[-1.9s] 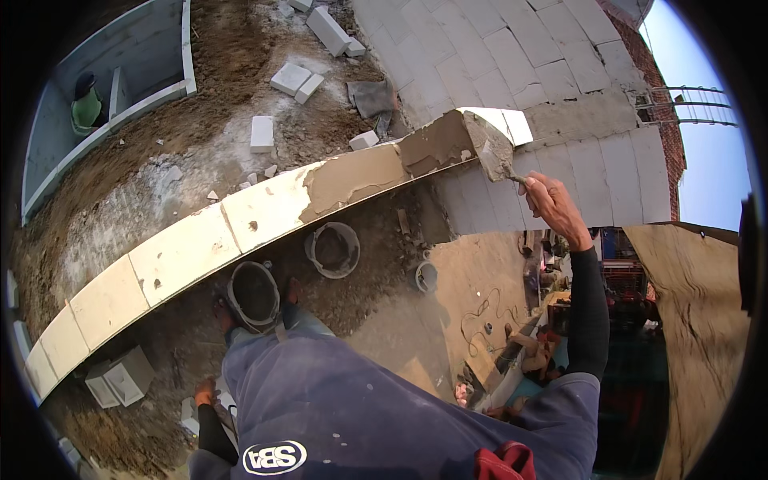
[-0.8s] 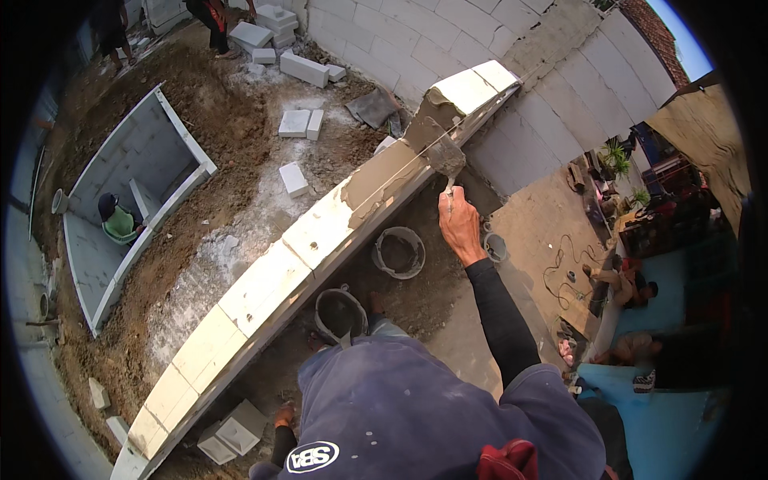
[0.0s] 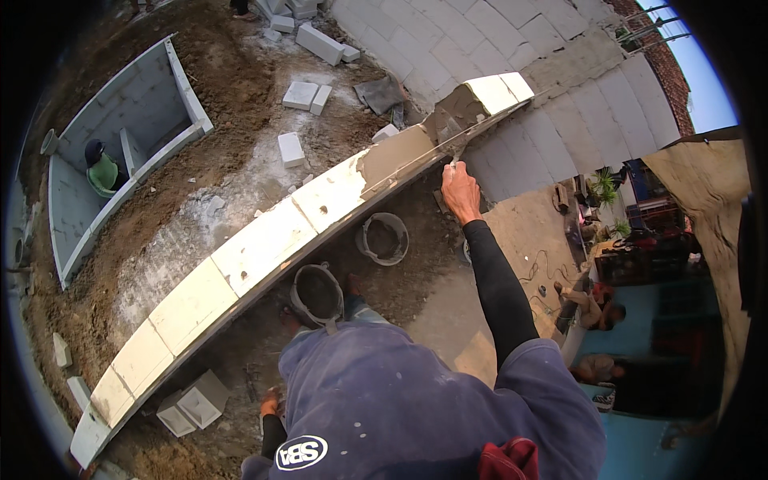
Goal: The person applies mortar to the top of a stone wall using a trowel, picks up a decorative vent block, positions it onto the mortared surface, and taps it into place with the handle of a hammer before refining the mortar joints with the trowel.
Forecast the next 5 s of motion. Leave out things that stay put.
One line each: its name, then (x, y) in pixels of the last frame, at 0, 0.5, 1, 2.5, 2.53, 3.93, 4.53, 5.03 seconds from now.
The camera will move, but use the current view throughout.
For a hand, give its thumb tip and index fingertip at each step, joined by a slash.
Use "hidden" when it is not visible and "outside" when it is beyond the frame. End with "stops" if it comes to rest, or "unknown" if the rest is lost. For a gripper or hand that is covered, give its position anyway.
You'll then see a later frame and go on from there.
metal mortar trowel: (452, 139) (445, 149) (477, 147) (474, 166) (470, 165) (512, 64) (434, 106) (467, 89)
left hand: (274, 386)/(276, 391) (275, 392)/(279, 395) (275, 390)/(278, 394) (268, 392)/(273, 395) (269, 392)/(273, 394) (315, 402)/(318, 402) (352, 416)/(354, 415) (334, 395)/(336, 398)
right hand: (448, 167)/(456, 171) (444, 184)/(454, 183) (477, 174)/(485, 171) (474, 197)/(481, 194) (471, 195)/(479, 193) (546, 72)/(552, 68) (438, 73)/(446, 75) (468, 54)/(476, 52)

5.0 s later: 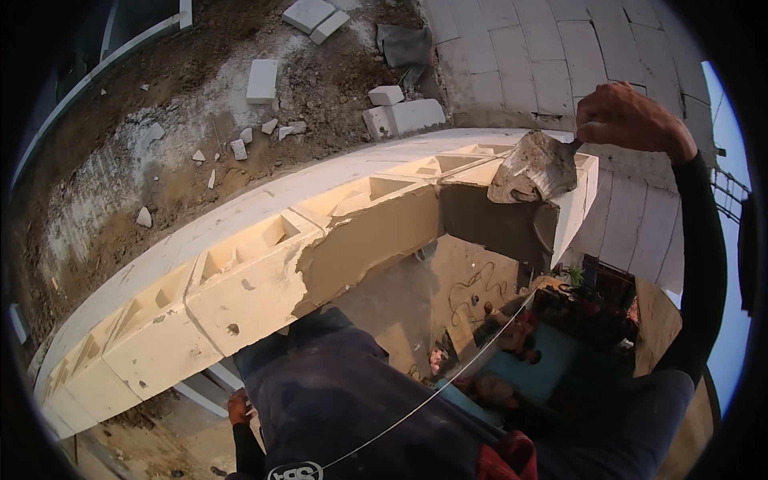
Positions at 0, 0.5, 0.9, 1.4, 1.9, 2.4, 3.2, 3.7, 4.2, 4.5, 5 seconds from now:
metal mortar trowel: (538, 168) (587, 321) (453, 306) (415, 247) (432, 226) (449, 213) (361, 260) (339, 234) stops
left hand: (242, 391)/(244, 389) (196, 367)/(195, 359) (162, 357)/(161, 351) (177, 363)/(175, 358) (185, 361)/(184, 357) (186, 350)/(187, 345) (178, 392)/(175, 388) (192, 431)/(182, 427) (225, 387)/(216, 387) (254, 406)/(249, 402) (332, 414)/(333, 409)
right hand: (579, 129)/(587, 128) (589, 364)/(573, 372) (435, 340)/(447, 329) (427, 278)/(445, 268) (443, 257)/(459, 247) (458, 246)/(471, 238) (356, 283)/(364, 273) (331, 245)/(333, 241) (350, 283)/(357, 274) (379, 305)/(380, 305) (358, 278)/(366, 274)

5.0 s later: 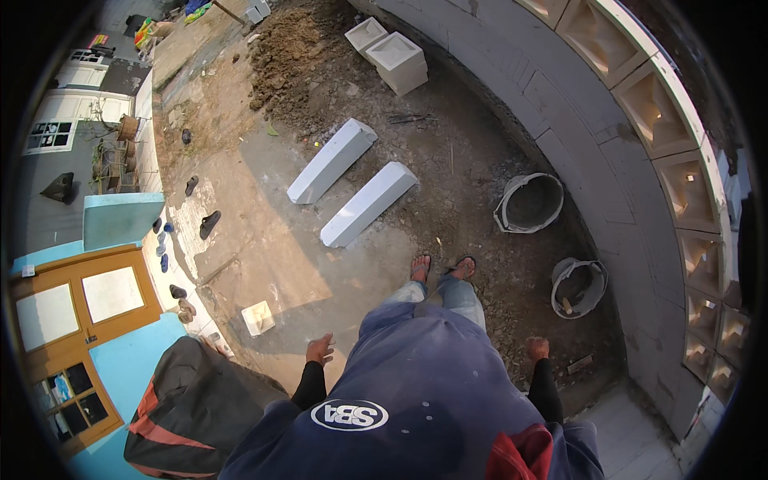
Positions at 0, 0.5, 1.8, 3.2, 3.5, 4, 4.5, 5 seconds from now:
cream decorative vent block: (397, 60) (397, 60) (400, 60) (367, 152) (413, 188) (606, 266) (587, 360) (624, 327)
left hand: (328, 335)/(329, 336) (327, 326)/(327, 323) (325, 248)/(328, 262) (340, 151)/(352, 117) (398, 196)/(422, 156) (536, 336)/(661, 213) (550, 313)/(584, 277) (609, 305)/(633, 243)
right hand: (530, 330)/(530, 339) (489, 231)/(496, 236) (391, 81)/(398, 77) (466, 186)/(461, 186) (437, 205)/(454, 200) (620, 319)/(628, 323) (577, 411)/(584, 415) (620, 378)/(621, 378)

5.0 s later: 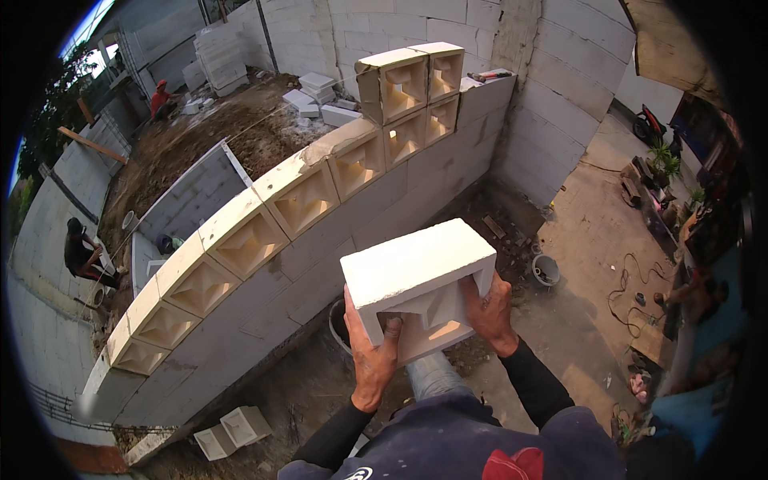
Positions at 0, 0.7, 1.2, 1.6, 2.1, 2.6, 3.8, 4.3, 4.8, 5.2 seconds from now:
cream decorative vent block: (420, 289) (314, 160) (302, 106) (324, 111) (333, 116) (336, 119) (336, 126) (336, 128) (348, 129) (337, 140)
left hand: (401, 321)/(352, 291) (291, 174)/(284, 177) (298, 150)/(269, 127) (322, 154)/(290, 127) (332, 159)/(298, 131) (332, 154)/(298, 131) (330, 173)/(322, 156) (330, 180)/(324, 161) (332, 185)/(315, 145) (333, 188)/(316, 156)
right hand: (465, 274)/(468, 262) (348, 140)/(351, 142) (341, 102)/(346, 88) (367, 105)/(375, 92) (373, 107)/(383, 102) (398, 138)/(406, 133) (378, 136)/(395, 124) (382, 138)/(400, 127) (440, 182)/(455, 174) (456, 132)/(461, 121)

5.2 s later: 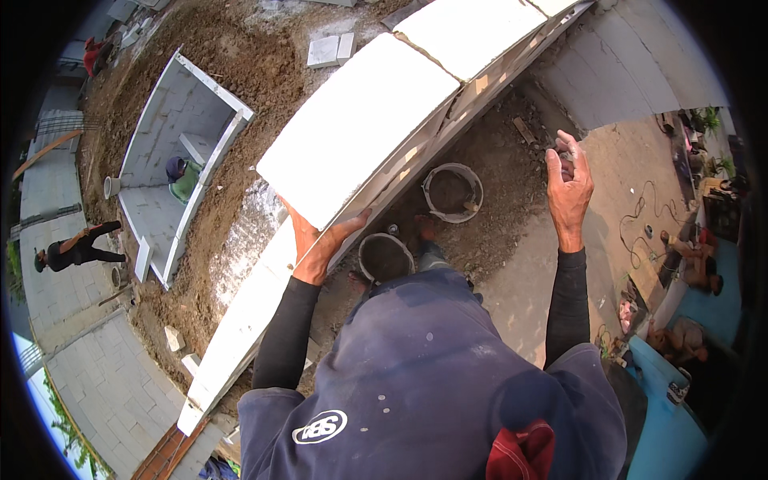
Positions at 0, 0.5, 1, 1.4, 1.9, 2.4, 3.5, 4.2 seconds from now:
cream decorative vent block: (358, 134) (362, 132) (368, 132) (353, 137) (345, 142) (342, 147) (332, 155) (317, 176)
left hand: (370, 229)/(332, 172) (369, 224)/(338, 174) (369, 221)/(339, 174) (366, 215)/(333, 168) (360, 218)/(334, 174) (357, 218)/(336, 181) (349, 229)/(350, 216) (331, 239)/(333, 226)
right hand: (548, 155)/(558, 134) (498, 88)/(458, 78) (497, 72)/(452, 63) (283, 44)/(366, 79) (277, 63)/(341, 89) (274, 67)/(328, 87) (646, 102)/(629, 119) (546, 174)/(537, 184)

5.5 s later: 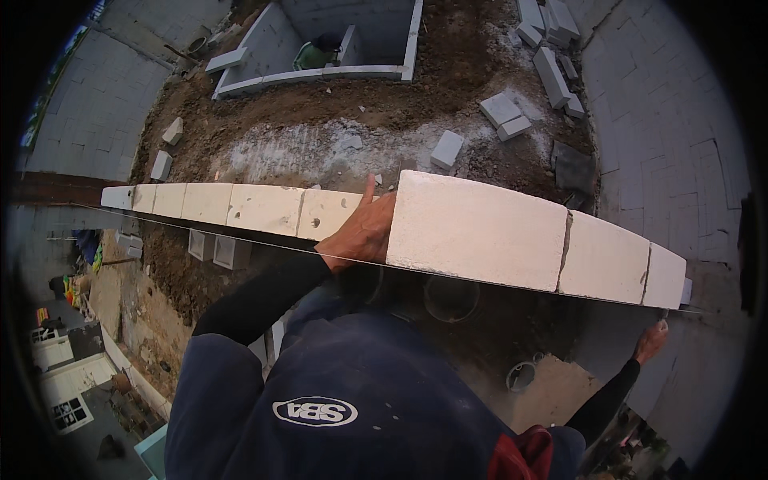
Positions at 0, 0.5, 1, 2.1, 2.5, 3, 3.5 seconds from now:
cream decorative vent block: (475, 230) (482, 245) (471, 255) stops
hammer with red and black handle: hidden outside (715, 192) (580, 184) (521, 160) hidden hidden
left hand: (411, 247)/(415, 191) (417, 268)/(423, 193) (399, 275)/(416, 207) (400, 274)/(412, 217) (400, 271)/(413, 213) (395, 276)/(397, 203) (401, 266)/(413, 211)

